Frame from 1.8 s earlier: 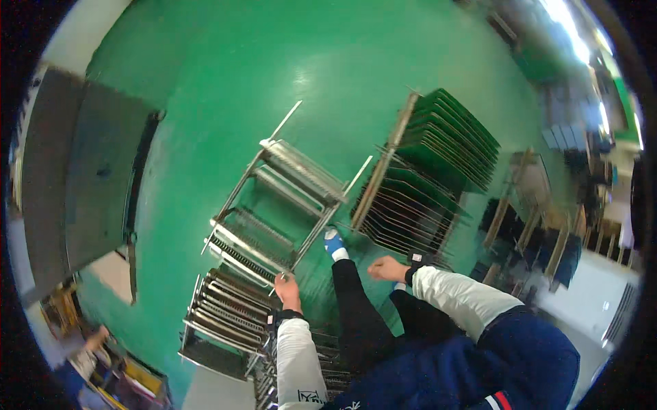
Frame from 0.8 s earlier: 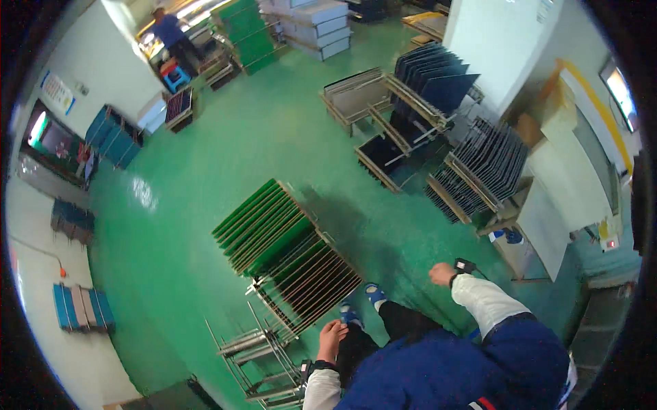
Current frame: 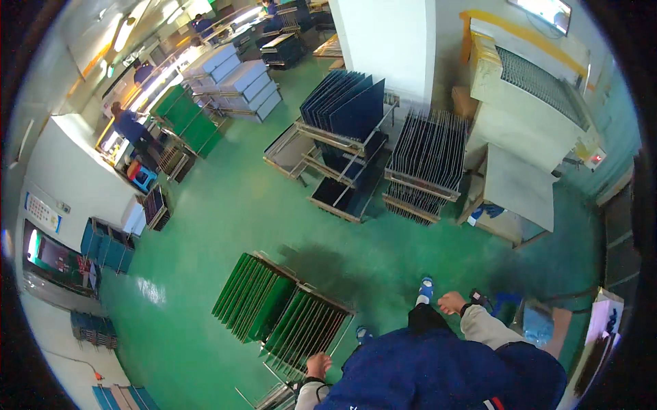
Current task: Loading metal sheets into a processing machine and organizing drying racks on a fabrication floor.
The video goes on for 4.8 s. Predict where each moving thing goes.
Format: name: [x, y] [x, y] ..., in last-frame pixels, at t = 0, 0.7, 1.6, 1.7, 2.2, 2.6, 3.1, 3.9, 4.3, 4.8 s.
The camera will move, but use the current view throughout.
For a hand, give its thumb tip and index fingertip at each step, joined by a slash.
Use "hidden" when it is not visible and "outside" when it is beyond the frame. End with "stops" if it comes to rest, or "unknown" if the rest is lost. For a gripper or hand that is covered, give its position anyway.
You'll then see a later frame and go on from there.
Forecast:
left hand: [324, 354]/[326, 356] [392, 250]/[392, 253] [395, 201]/[396, 205] [398, 205]/[399, 209] [376, 234]/[380, 237] [349, 266]/[352, 267] [350, 258]/[354, 260] [278, 240]/[283, 241] [266, 218]/[271, 223] [222, 195]/[227, 201]
right hand: [439, 303]/[443, 305] [490, 243]/[488, 248] [469, 140]/[471, 144] [463, 132]/[465, 136] [482, 166]/[484, 174] [475, 170]/[476, 172] [412, 197]/[415, 200] [310, 144]/[310, 143] [305, 142]/[306, 143] [244, 162]/[247, 164]

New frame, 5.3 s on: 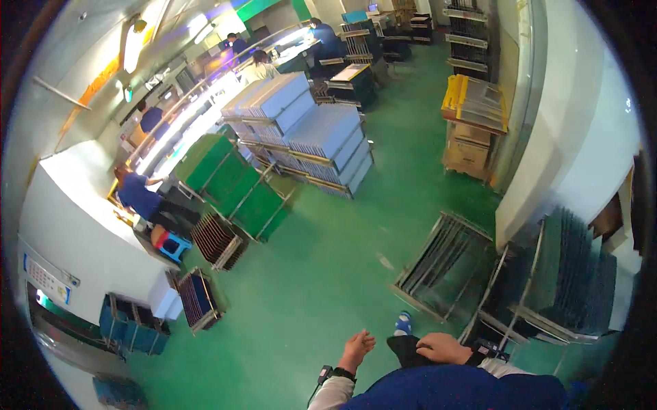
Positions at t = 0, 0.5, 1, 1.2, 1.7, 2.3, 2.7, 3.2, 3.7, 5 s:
metal slotted rack of sheets: [448, 266] [448, 266] [448, 266] [448, 266] [448, 266] [448, 266] [448, 266] [448, 266] [448, 266] [419, 263]
left hand: [363, 333]/[368, 334] [353, 282]/[357, 287] [382, 205]/[380, 213] [403, 200]/[399, 206] [440, 201]/[434, 206] [456, 203]/[456, 206] [464, 211]/[457, 208] [469, 226]/[465, 223] [472, 227]/[469, 221] [453, 238]/[447, 237]
right hand: [419, 352]/[420, 348] [426, 287]/[430, 290] [431, 328]/[434, 332] [422, 323]/[424, 327] [403, 335]/[401, 338] [402, 311]/[396, 314] [403, 329]/[395, 332] [405, 331]/[394, 334] [400, 324]/[397, 325] [371, 330]/[371, 329]

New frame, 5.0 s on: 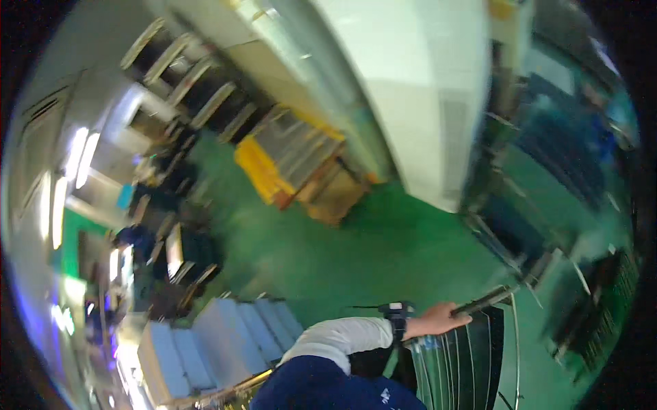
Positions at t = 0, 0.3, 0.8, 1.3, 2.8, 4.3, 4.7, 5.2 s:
metal slotted rack of sheets: [467, 359] [486, 403] [545, 402] hidden hidden [580, 61] [564, 66] [549, 64]
left hand: [469, 320]/[455, 317] [507, 357]/[496, 343] [585, 358]/[590, 327] unknown
right hand: [491, 392]/[488, 390] outside outside unknown

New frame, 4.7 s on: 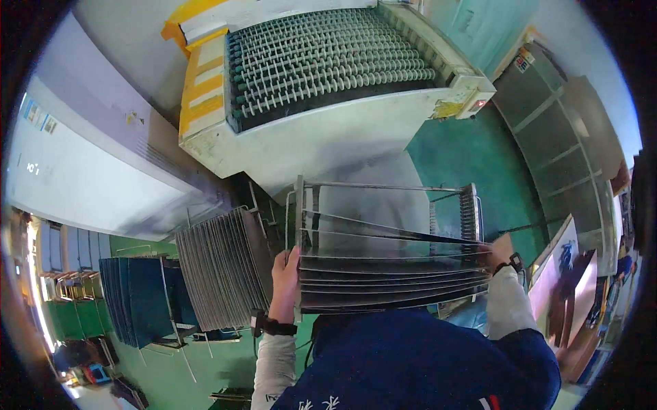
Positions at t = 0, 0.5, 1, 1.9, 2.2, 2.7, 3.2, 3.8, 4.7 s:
metal slotted rack of sheets: [390, 249] [381, 221] [383, 208] [376, 209] stops
blue metal sheet: hidden hidden [378, 191] [353, 183] [361, 175] [395, 48] [348, 34] [338, 8] [338, 8]
left hand: [294, 250]/[296, 251] [297, 234]/[300, 243] [302, 237]/[300, 242] [322, 337]/[327, 337] [315, 336]/[320, 336] [306, 319]/[312, 322] [320, 339]/[315, 339] [327, 332]/[327, 330] [342, 332]/[335, 331]
right hand: [479, 248]/[474, 249] [457, 184]/[455, 186] [464, 167]/[467, 167] [382, 177]/[383, 172] [383, 164]/[387, 160] [454, 28]/[450, 28] [375, 52]/[376, 56] [351, 55]/[351, 57] [341, 67]/[342, 57]

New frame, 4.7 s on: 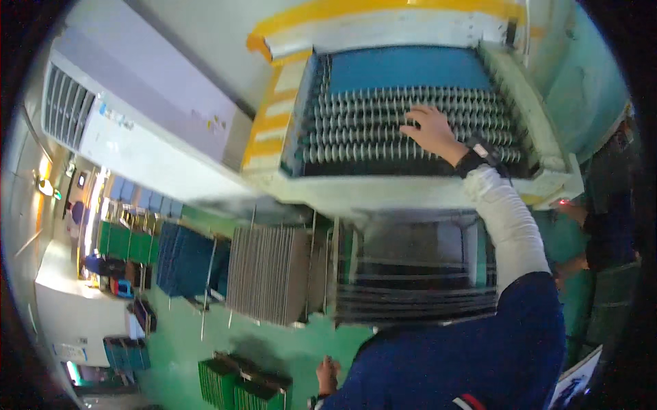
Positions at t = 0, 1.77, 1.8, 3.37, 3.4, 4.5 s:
blue metal sheet: hidden [418, 131] [418, 128] [402, 66] stops
blue metal sheet: hidden hidden hidden [395, 278] [395, 278] [428, 160]
left hand: [334, 363]/[330, 359] [322, 349]/[327, 351] [322, 350]/[327, 352] [328, 353]/[334, 354] [328, 354]/[334, 354] [326, 344]/[332, 347]
right hand: [408, 130]/[413, 116] [474, 154]/[475, 152] [470, 152]/[471, 150] [420, 273]/[424, 269] [421, 273]/[424, 269] [502, 189]/[504, 184]

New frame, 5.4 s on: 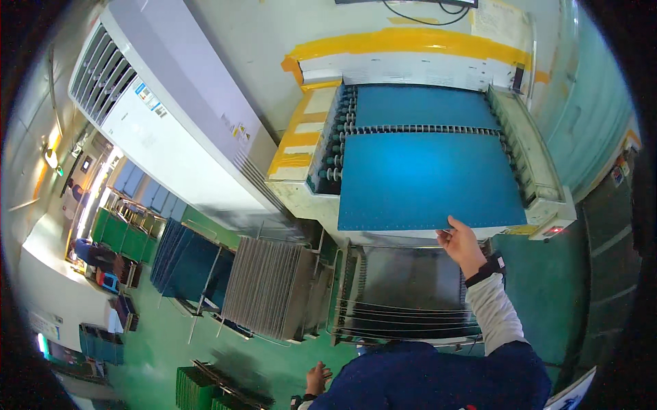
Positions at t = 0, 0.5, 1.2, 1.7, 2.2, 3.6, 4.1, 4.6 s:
blue metal sheet: [429, 180] [427, 168] [421, 160] stops
blue metal sheet: hidden hidden hidden [400, 307] [399, 303] [429, 220] [428, 205] [430, 193]
right hand: [452, 216]/[450, 221] [447, 206]/[444, 212] [440, 210]/[434, 219] [415, 310]/[417, 306] [421, 306]/[427, 302] [470, 257]/[468, 257] [458, 247]/[457, 252] [454, 234]/[453, 238]

